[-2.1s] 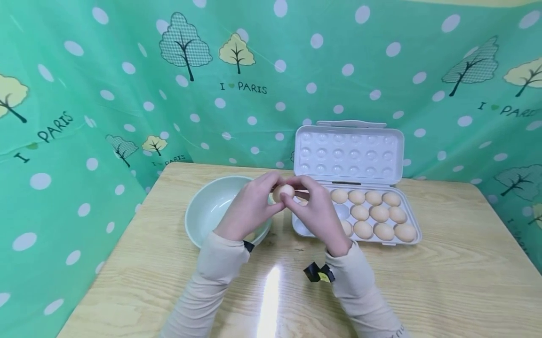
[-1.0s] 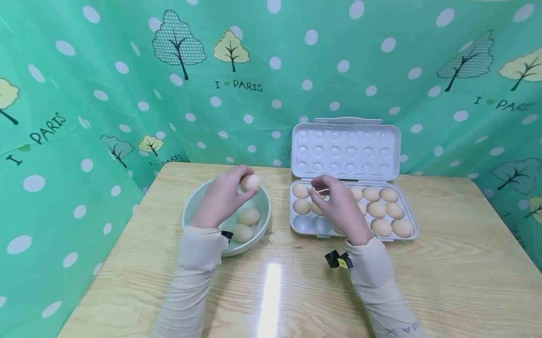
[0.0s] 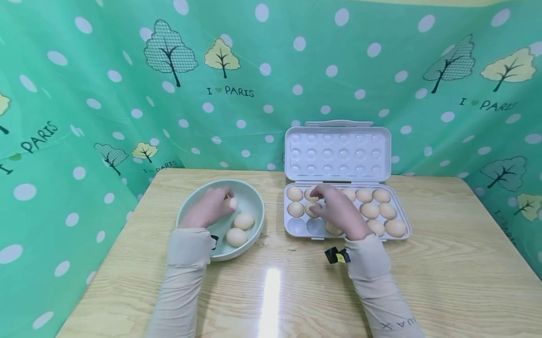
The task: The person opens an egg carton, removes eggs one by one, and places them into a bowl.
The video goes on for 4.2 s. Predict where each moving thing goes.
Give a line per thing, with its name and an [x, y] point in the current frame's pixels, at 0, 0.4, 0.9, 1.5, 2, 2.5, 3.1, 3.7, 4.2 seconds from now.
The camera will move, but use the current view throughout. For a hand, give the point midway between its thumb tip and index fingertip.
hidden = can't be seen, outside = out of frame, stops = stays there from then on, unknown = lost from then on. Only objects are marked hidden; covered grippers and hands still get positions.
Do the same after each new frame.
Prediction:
light brown egg: [230, 204] [227, 210] [227, 214] [227, 216] [225, 223] stops
light brown egg: [313, 209] [312, 209] [312, 208] [312, 205] [311, 199] [304, 195] [291, 199] [282, 203] [280, 202]
left hand: [228, 203] [226, 211] [226, 213] [227, 211] [230, 201] [244, 192] [267, 196] [277, 204] [277, 205]
right hand: [309, 203] [309, 208] [308, 209] [308, 206] [306, 200] [300, 196] [286, 200] [277, 204] [275, 204]

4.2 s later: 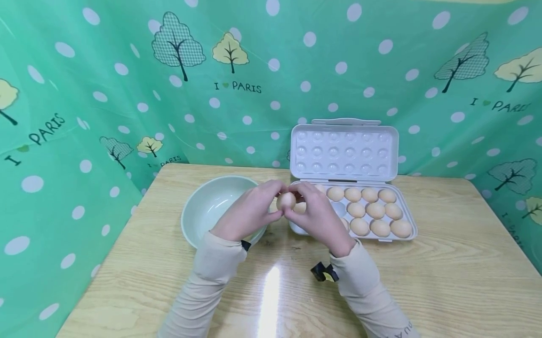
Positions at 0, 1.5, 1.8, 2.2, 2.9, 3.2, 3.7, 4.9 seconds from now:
light brown egg: [287, 200] [261, 191] [253, 192] [248, 194] [245, 200] [245, 201] [245, 202] [247, 208]
light brown egg: [300, 207] [300, 207] [300, 207] [300, 207] [300, 207] [301, 206] [301, 206] [307, 198]
left hand: [284, 203] [261, 192] [253, 193] [248, 196] [245, 203] stops
right hand: [282, 202] [289, 192] [293, 191] [297, 192] [297, 208] [297, 208] [297, 207] [303, 199]

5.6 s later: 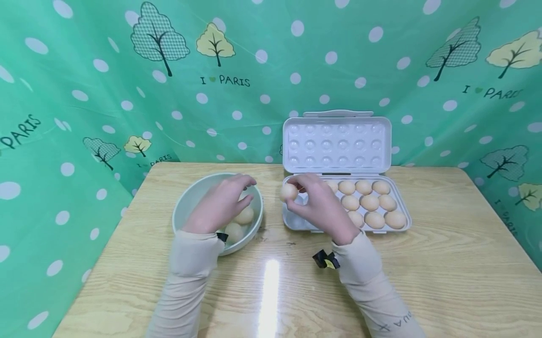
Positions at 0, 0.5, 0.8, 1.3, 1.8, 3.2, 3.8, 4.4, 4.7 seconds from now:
light brown egg: [289, 192] [281, 193] [276, 192] [270, 191] [268, 191] [243, 187] [241, 191] [240, 196] [241, 200]
left hand: [251, 191] [259, 193] [262, 194] [267, 195] [265, 194] [241, 188] [240, 193] [239, 199] [239, 205]
right hand: [284, 193] [277, 193] [273, 192] [269, 191] [267, 191] [299, 168] [292, 172] [288, 179] [287, 183]

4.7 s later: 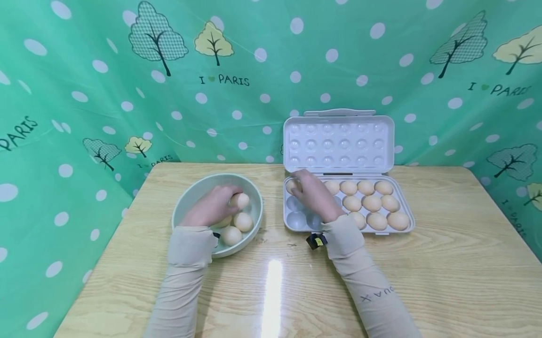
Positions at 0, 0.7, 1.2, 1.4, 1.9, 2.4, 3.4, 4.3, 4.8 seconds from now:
light brown egg: [293, 187] [292, 186] [292, 186] [292, 186] [292, 187] [295, 184] [298, 187] [294, 187] [279, 187]
left hand: [238, 206] [237, 211] [238, 209] [238, 209] [238, 207] [239, 206] [241, 203] [239, 202] [246, 198]
right hand: [288, 183] [288, 186] [288, 186] [288, 186] [288, 187] [290, 185] [292, 189] [288, 189] [275, 188]

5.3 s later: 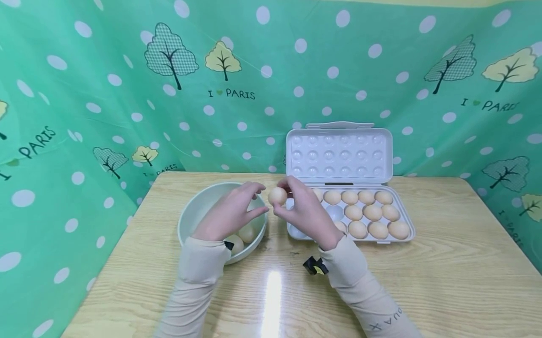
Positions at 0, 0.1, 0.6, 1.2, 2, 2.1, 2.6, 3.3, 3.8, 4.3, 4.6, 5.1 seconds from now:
light brown egg: [278, 196] [277, 196] [270, 198] [267, 199] [264, 199] [263, 199] [251, 197] [251, 203] [250, 207] [251, 209] [252, 211] [254, 217]
left hand: [263, 201] [264, 200] [267, 203] [266, 204] [263, 202] [263, 202] [252, 199] [251, 206] [249, 213] [251, 216] [252, 217] [250, 221]
right hand: [273, 197] [272, 197] [264, 198] [261, 199] [266, 196] [269, 196] [280, 191] [293, 188] [298, 187] [302, 187] [305, 188] [306, 190]

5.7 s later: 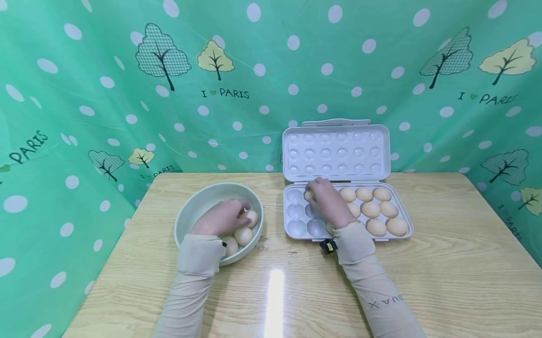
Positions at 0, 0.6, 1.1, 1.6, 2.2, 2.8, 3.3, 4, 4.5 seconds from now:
light brown egg: [310, 195] [310, 194] [310, 195] [311, 194] [311, 190] [310, 185] [302, 182] [280, 189] [270, 195]
left hand: [246, 222] [247, 221] [247, 222] [247, 222] [248, 215] [247, 212] [253, 198] [259, 198] [267, 199]
right hand: [305, 195] [304, 195] [305, 195] [305, 194] [305, 191] [303, 187] [296, 185] [275, 191] [265, 197]

